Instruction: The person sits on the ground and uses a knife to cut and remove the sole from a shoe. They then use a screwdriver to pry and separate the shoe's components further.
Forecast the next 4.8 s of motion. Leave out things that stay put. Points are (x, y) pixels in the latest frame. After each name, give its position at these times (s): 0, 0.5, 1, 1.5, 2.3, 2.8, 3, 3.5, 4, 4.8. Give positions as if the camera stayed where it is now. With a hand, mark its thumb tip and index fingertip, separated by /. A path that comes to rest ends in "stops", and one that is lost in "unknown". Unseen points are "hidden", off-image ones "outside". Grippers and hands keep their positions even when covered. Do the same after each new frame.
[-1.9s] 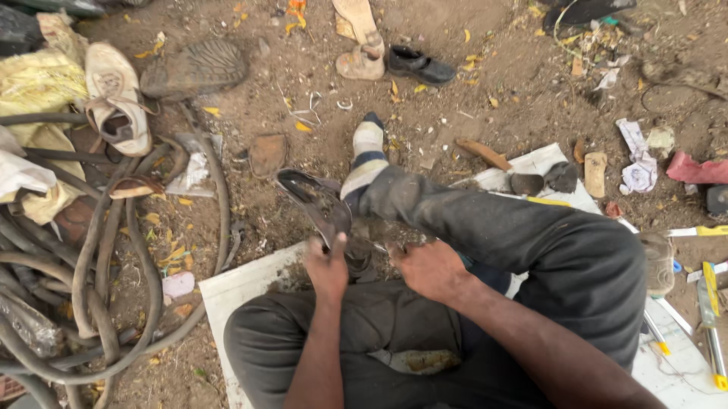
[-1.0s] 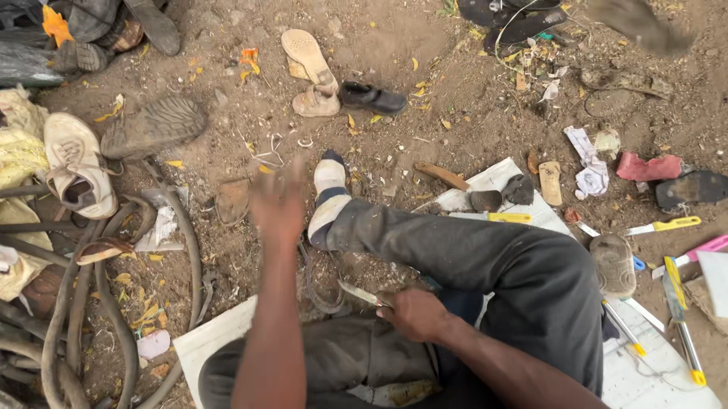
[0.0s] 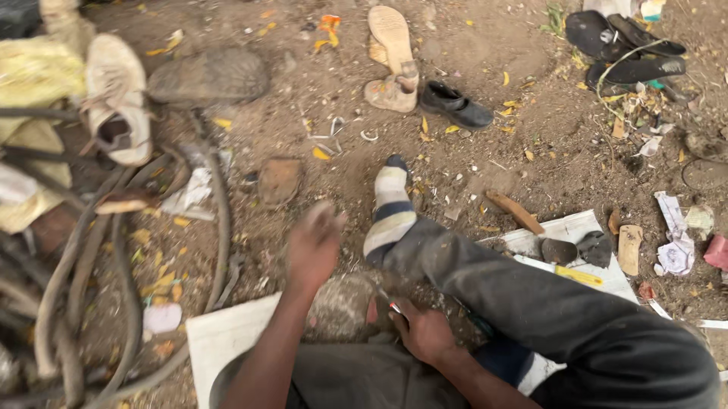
knife with orange and black handle: (389, 302) (386, 310) (384, 318) (390, 322) (461, 113) (363, 146) (402, 56) (380, 186) (407, 330) (504, 307)
tan heeled sandal sole: (392, 41) (392, 41) (392, 41) (392, 41) (392, 41) (392, 41) (399, 31) (349, 182) (359, 262) (359, 287)
small beige child's shoe: (391, 93) (387, 89) (311, 288) stops
dark laced sneaker: (209, 77) (209, 77) (209, 77) (262, 138) (322, 188) (272, 195) (271, 200) (276, 210) (275, 219) (275, 219)
small black shoe: (456, 106) (456, 106) (456, 106) (456, 106) (456, 106) (374, 179) (342, 201) stops
gold woven sandal strap: (378, 51) (378, 51) (378, 51) (378, 51) (378, 51) (378, 51) (386, 48) (327, 163) (366, 253) (368, 285)
left hand: (331, 226)/(322, 209) (401, 110)/(404, 85) (270, 146)/(254, 113) (191, 90)/(189, 85) (327, 220)/(296, 186) (266, 213)/(256, 229) (267, 215)/(251, 220) (275, 215)/(262, 225) (340, 258)/(312, 254) (387, 312)/(342, 285)
right hand: (393, 319)/(397, 308) (395, 328)/(399, 316) (379, 321)/(383, 307) (389, 320)/(394, 305) (449, 148)/(470, 129) (387, 148)/(387, 126) (397, 89)/(410, 66) (376, 197)/(381, 197) (395, 296)/(389, 309) (506, 323)/(502, 303)

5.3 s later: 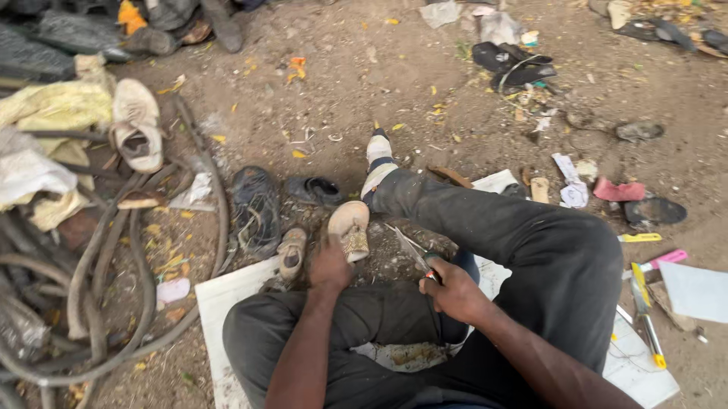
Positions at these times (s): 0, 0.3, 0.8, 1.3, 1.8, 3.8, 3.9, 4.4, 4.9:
knife with orange and black handle: (414, 253) (414, 257) (413, 242) (376, 224) (377, 248) (357, 265) (370, 271) (379, 280) (414, 250)
tan heeled sandal sole: (347, 231) (351, 235) (348, 224) (349, 214) (353, 196) (354, 217) stops
gold woven sandal strap: (355, 241) (361, 241) hidden hidden hidden (317, 211) (329, 214) (276, 154) hidden
left hand: (352, 260)/(332, 234) (359, 260)/(340, 222) (372, 229)/(359, 218) (358, 221)/(355, 219) (348, 213)/(344, 212) (323, 237)/(318, 242) (330, 235)/(325, 240) (311, 167)/(296, 160) (369, 244)/(339, 229)
right hand: (423, 283)/(424, 275) (417, 273)/(420, 272) (413, 262)/(411, 256) (377, 227)/(384, 229) (370, 242)/(376, 257) (373, 276)/(369, 275) (388, 279)/(382, 275) (397, 289)/(391, 286) (416, 260)/(412, 254)

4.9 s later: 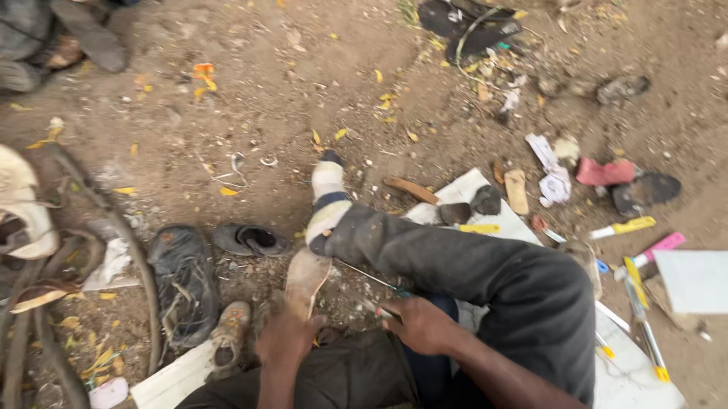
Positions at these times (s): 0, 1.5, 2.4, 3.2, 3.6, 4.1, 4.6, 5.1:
knife with orange and black handle: (381, 310) (298, 215) (319, 244) (335, 333) (341, 276) (337, 272) (349, 308) (356, 306)
tan heeled sandal sole: (305, 284) (302, 278) (304, 277) (308, 273) (308, 274) (306, 273) (312, 271) (302, 284)
tan insole: (303, 290) (299, 284) (305, 277) (309, 273) (309, 274) (307, 273) (313, 271) (299, 287)
left hand: (326, 307)/(288, 293) (312, 299)/(294, 264) (296, 279)/(284, 277) (294, 276)/(286, 273) (295, 276)/(286, 270) (295, 274)/(287, 272) (298, 274)/(289, 270) (337, 264)/(304, 264)
right hand: (385, 326)/(380, 313) (318, 240)/(320, 239) (333, 268)/(330, 250) (360, 363)/(354, 340) (345, 307)/(347, 296) (341, 307)/(348, 282) (348, 324)/(355, 291) (362, 331)/(363, 308)

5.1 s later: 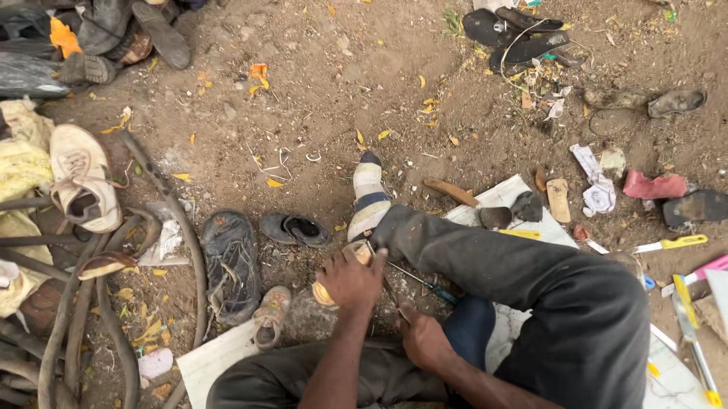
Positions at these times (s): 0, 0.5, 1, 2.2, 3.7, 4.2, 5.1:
knife with orange and black handle: (394, 298) (383, 293) (379, 305) (363, 271) (378, 248) (384, 273) (386, 271)
tan heeled sandal sole: (345, 270) (354, 260) (348, 257) (355, 232) (356, 243) (366, 261) (368, 257)
tan insole: (341, 274) (349, 263) (348, 257) (338, 236) hidden (355, 257) (362, 268)
left hand: (377, 255)/(345, 253) (364, 278)/(334, 261) (336, 272)/(330, 285) (337, 238)/(331, 260) (359, 256)/(354, 266) (357, 247)/(352, 270) (360, 252)/(359, 260)
right hand: (398, 323)/(400, 300) (399, 330)/(398, 312) (395, 338)/(396, 318) (364, 286)/(361, 282) (390, 275)/(389, 264) (380, 280)/(380, 272) (394, 292)/(392, 274)

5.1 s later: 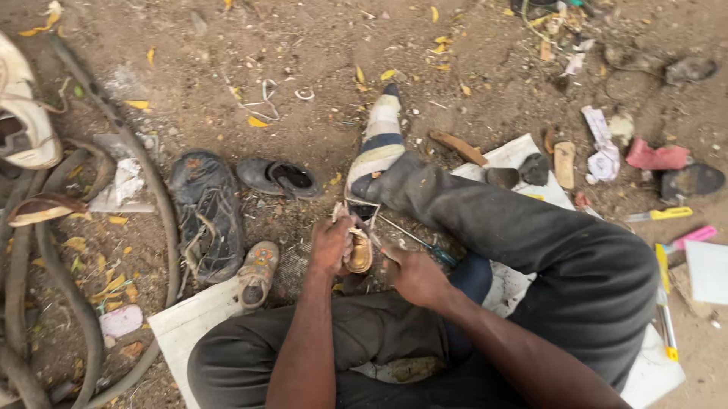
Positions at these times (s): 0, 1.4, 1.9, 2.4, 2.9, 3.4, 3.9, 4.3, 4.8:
knife with orange and black handle: (381, 247) (394, 288) (391, 294) (384, 301) (379, 300) (388, 290) (391, 297) (394, 254) (367, 241)
tan heeled sandal sole: (361, 231) (362, 235) (364, 236) (360, 230) (363, 223) (375, 231) (378, 233) (373, 240) (370, 230)
tan insole: (354, 242) (355, 247) (356, 250) (353, 244) (360, 228) (362, 235) (365, 241) (352, 234) (348, 236)
left hand: (351, 224)/(351, 233) (345, 221)/(338, 232) (346, 222)/(343, 230) (342, 220)/(336, 233) (374, 246)/(349, 260) (365, 261)/(363, 256) (365, 255)/(355, 266) (359, 232)/(330, 228) (343, 230)/(337, 246)
right hand: (391, 270)/(387, 250) (401, 322)/(404, 299) (390, 310)/(393, 294) (380, 318)/(384, 296) (381, 324)/(385, 291) (384, 316)/(390, 287) (397, 333)/(404, 308) (402, 276)/(403, 263) (379, 271)/(378, 246)

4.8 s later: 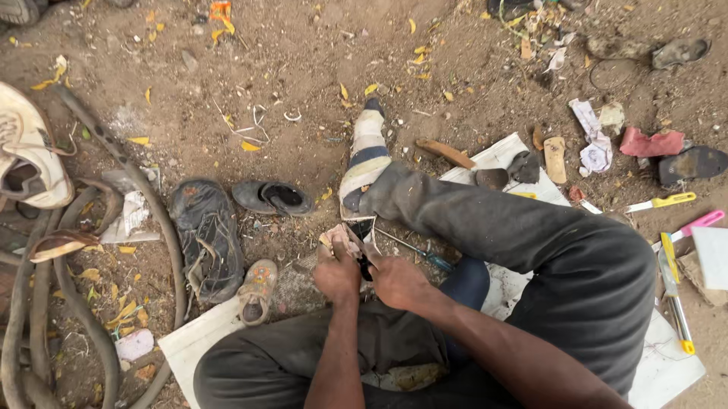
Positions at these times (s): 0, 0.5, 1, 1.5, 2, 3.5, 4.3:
knife with orange and black handle: (361, 247) (353, 245) (352, 259) (373, 269) (395, 281) (411, 281) (381, 246)
tan heeled sandal sole: (361, 235) (359, 232) (356, 235) (360, 265) (360, 265) (343, 228) (347, 222)
tan insole: (338, 242) (334, 248) (326, 251) (304, 295) (393, 98) (571, 59) (571, 59)
left hand: (337, 238)/(333, 254) (334, 243)/(331, 249) (327, 249)/(320, 248) (266, 305)/(269, 289) (361, 214)/(348, 191) (367, 250)/(350, 223) (353, 246)/(349, 232)
right hand: (373, 275)/(372, 251) (361, 258)/(356, 237) (365, 279)/(356, 256) (383, 330)/(363, 300) (407, 300)/(404, 278) (424, 321)/(420, 280) (378, 260)/(375, 235)

